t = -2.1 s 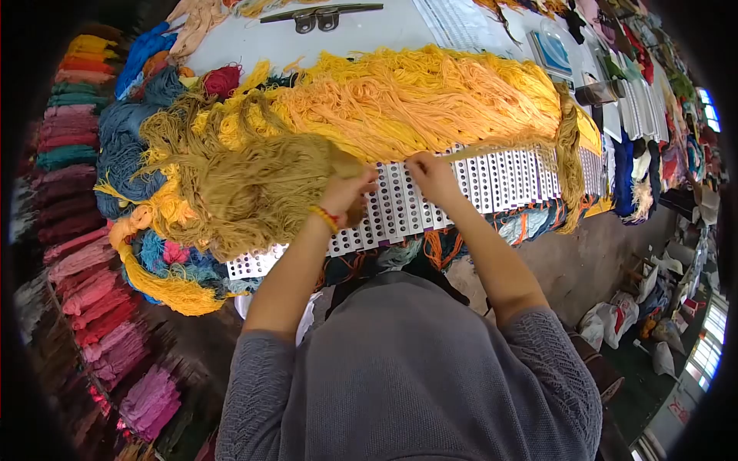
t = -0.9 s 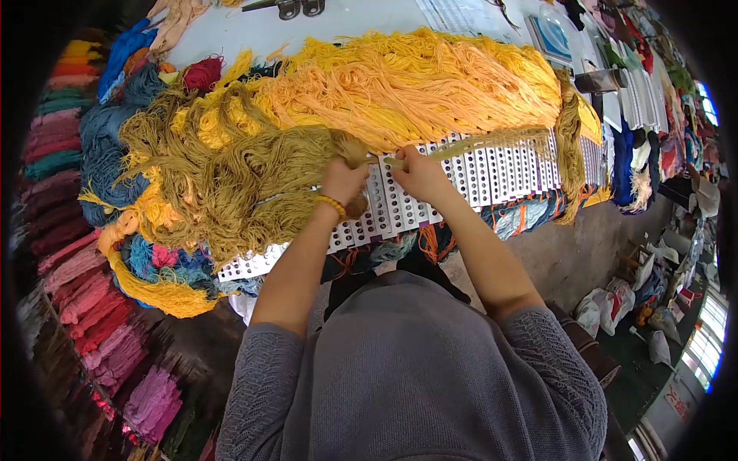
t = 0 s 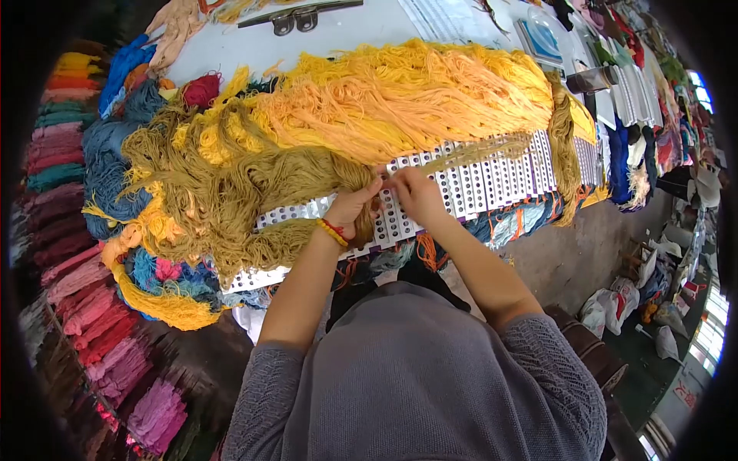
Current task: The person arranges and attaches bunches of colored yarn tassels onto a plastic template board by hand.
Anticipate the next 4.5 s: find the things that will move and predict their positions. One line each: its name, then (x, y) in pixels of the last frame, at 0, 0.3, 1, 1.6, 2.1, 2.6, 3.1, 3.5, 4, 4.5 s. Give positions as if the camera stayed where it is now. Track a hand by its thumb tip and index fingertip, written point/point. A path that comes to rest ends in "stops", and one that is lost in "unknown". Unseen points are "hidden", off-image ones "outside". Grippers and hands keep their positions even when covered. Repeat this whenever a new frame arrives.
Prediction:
large olive green yarn bundle: (277, 187) (272, 186) (220, 209) (363, 232) (294, 311) (288, 321) (288, 319) (284, 305) (283, 297) (280, 298)
thin olive yarn tassel: (461, 157) (451, 152) (324, 191) hidden hidden hidden hidden hidden hidden hidden
left hand: (378, 178)/(387, 173) (356, 184)/(362, 182) (195, 158)/(216, 176) (472, 201)/(477, 185) (404, 327)/(429, 266) (379, 356)/(420, 299) (376, 350)/(414, 290) (379, 321)/(397, 274) (372, 301)/(384, 266) (355, 297)/(408, 272)
right hand: (394, 183)/(397, 181) (376, 190)/(385, 165) (387, 192)/(395, 173) (462, 220)/(451, 206) (413, 301)/(403, 287) (393, 314)/(392, 313) (404, 318)/(395, 311) (392, 313)/(389, 311) (442, 327)/(418, 362) (383, 298)/(379, 292)

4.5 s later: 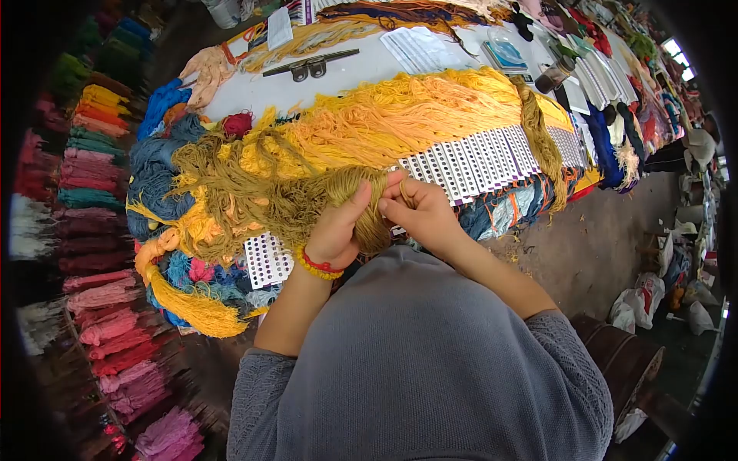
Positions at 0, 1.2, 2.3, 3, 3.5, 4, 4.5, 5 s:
thin olive yarn tassel: hidden (404, 182) (418, 164) (396, 179) (395, 180) (389, 182) (392, 178) (395, 176)
left hand: (362, 177)/(399, 178) (355, 174)/(392, 174) (351, 176)/(380, 179) (345, 165)/(383, 166) (365, 182)/(371, 165) (354, 170)/(380, 166) (349, 169)/(378, 171) (350, 168)/(386, 171)
right hand: (384, 201)/(382, 201) (388, 197)/(387, 198) (445, 154)/(416, 147) (380, 192)/(379, 195) (381, 193)/(378, 196) (375, 199)/(373, 196) (388, 185)/(379, 191) (373, 183)/(370, 184)

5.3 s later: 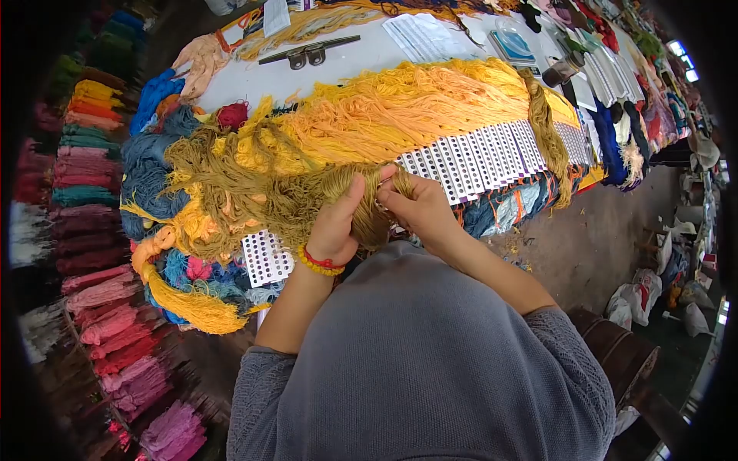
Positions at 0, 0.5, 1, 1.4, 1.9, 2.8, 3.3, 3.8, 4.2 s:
large olive green yarn bundle: (311, 196) (312, 196) (311, 196) (306, 199) (239, 217) (303, 185) (306, 185) (303, 182) (312, 175)
thin olive yarn tassel: (401, 182) (401, 185) (401, 184) (421, 158) (500, 140) (466, 133) (468, 134) (464, 138) (461, 137)
left hand: (354, 174)/(392, 172) (357, 175)/(389, 172) (358, 184)/(382, 182) (293, 179)/(295, 190) (112, 223)/(120, 221) (401, 161)/(400, 161) (396, 163)/(396, 167) (386, 165)/(380, 171) (396, 158)/(402, 161)
right hand: (382, 192)/(379, 199) (383, 197)/(380, 199) (394, 202)/(393, 206) (466, 128)/(470, 138) (622, 129)/(616, 129) (408, 165)/(411, 160) (404, 162)/(410, 157) (409, 170)/(413, 160) (410, 166)/(412, 162)

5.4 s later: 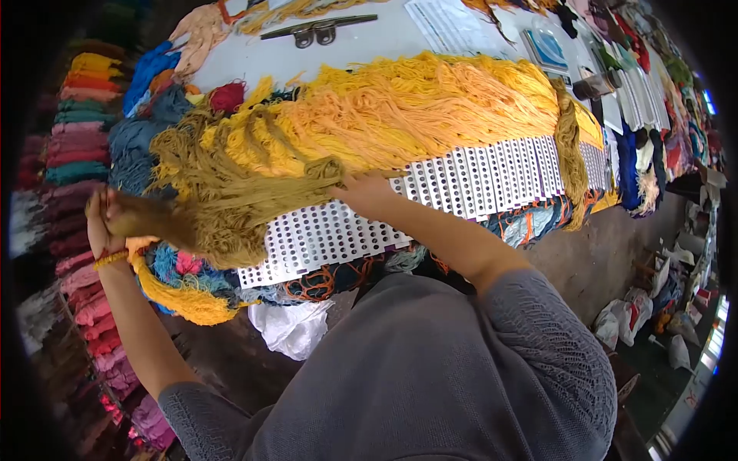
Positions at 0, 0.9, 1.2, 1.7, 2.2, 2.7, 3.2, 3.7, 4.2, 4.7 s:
large olive green yarn bundle: (213, 213) (294, 231) (293, 244) (297, 245) (301, 241) (297, 241) (305, 238) (308, 238) (299, 234) (294, 236)
left hand: (94, 191)/(100, 189) (385, 208)/(420, 204) (383, 232)/(417, 221) (372, 229)/(413, 216) (380, 234)/(415, 214) (404, 264)/(408, 222) (408, 259)/(411, 224) (406, 255)/(411, 225) (396, 253)/(402, 224) (362, 224)/(400, 223)
right hand: (352, 196)/(341, 192) (406, 240)/(406, 232) (412, 234)/(407, 233) (417, 251)/(408, 247) (405, 252)/(400, 249) (404, 255)/(404, 259) (410, 258)/(412, 256) (419, 251)/(419, 252) (402, 257)/(409, 256) (412, 235)/(398, 230)

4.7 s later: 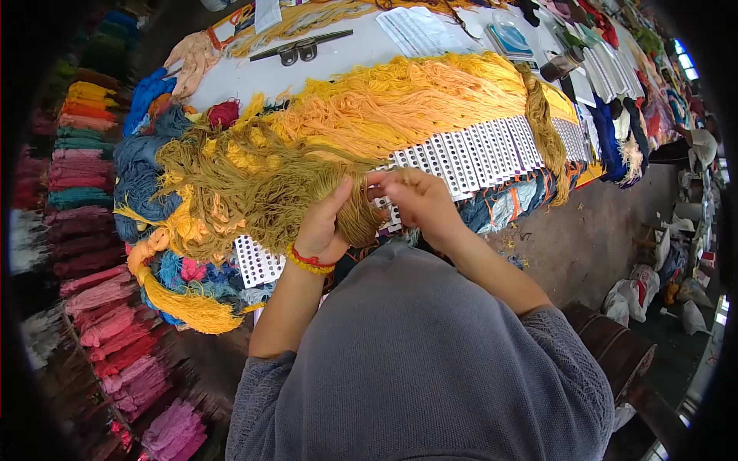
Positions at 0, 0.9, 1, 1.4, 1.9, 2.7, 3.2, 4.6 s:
left hand: (347, 177)/(380, 177) (374, 196)/(373, 171) (373, 196)/(372, 171) (353, 195)/(372, 181) (341, 180)/(380, 178) stops
right hand: (391, 183)/(379, 184) (381, 203)/(380, 205) (383, 203)/(382, 206) (386, 202)/(383, 204) (377, 209)/(374, 205) (374, 207)/(376, 210) (374, 207)/(377, 212) (373, 202)/(372, 206)

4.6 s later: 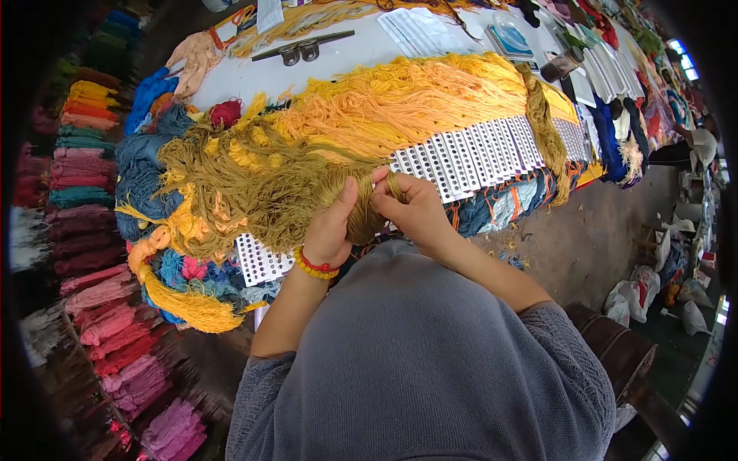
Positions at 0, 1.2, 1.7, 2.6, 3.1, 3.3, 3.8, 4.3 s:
large olive green yarn bundle: (291, 194) (297, 185) (295, 174) (249, 174) (305, 168) stops
thin olive yarn tassel: (393, 187) (396, 186) (397, 164) (506, 117) (467, 124) (466, 125) (468, 126) (464, 132)
left hand: (346, 177)/(384, 173) (379, 183)/(380, 174) (335, 162)/(349, 170) (200, 159)/(208, 159) (402, 153)/(403, 157) (402, 154)/(402, 157) (400, 154)/(397, 162) (390, 158)/(382, 163)
right hand: (375, 198)/(374, 202) (383, 197)/(390, 201) (417, 169)/(422, 170) (553, 110)/(551, 111) (408, 152)/(409, 151) (409, 156)/(411, 151) (406, 151)/(410, 146) (412, 157)/(416, 149)

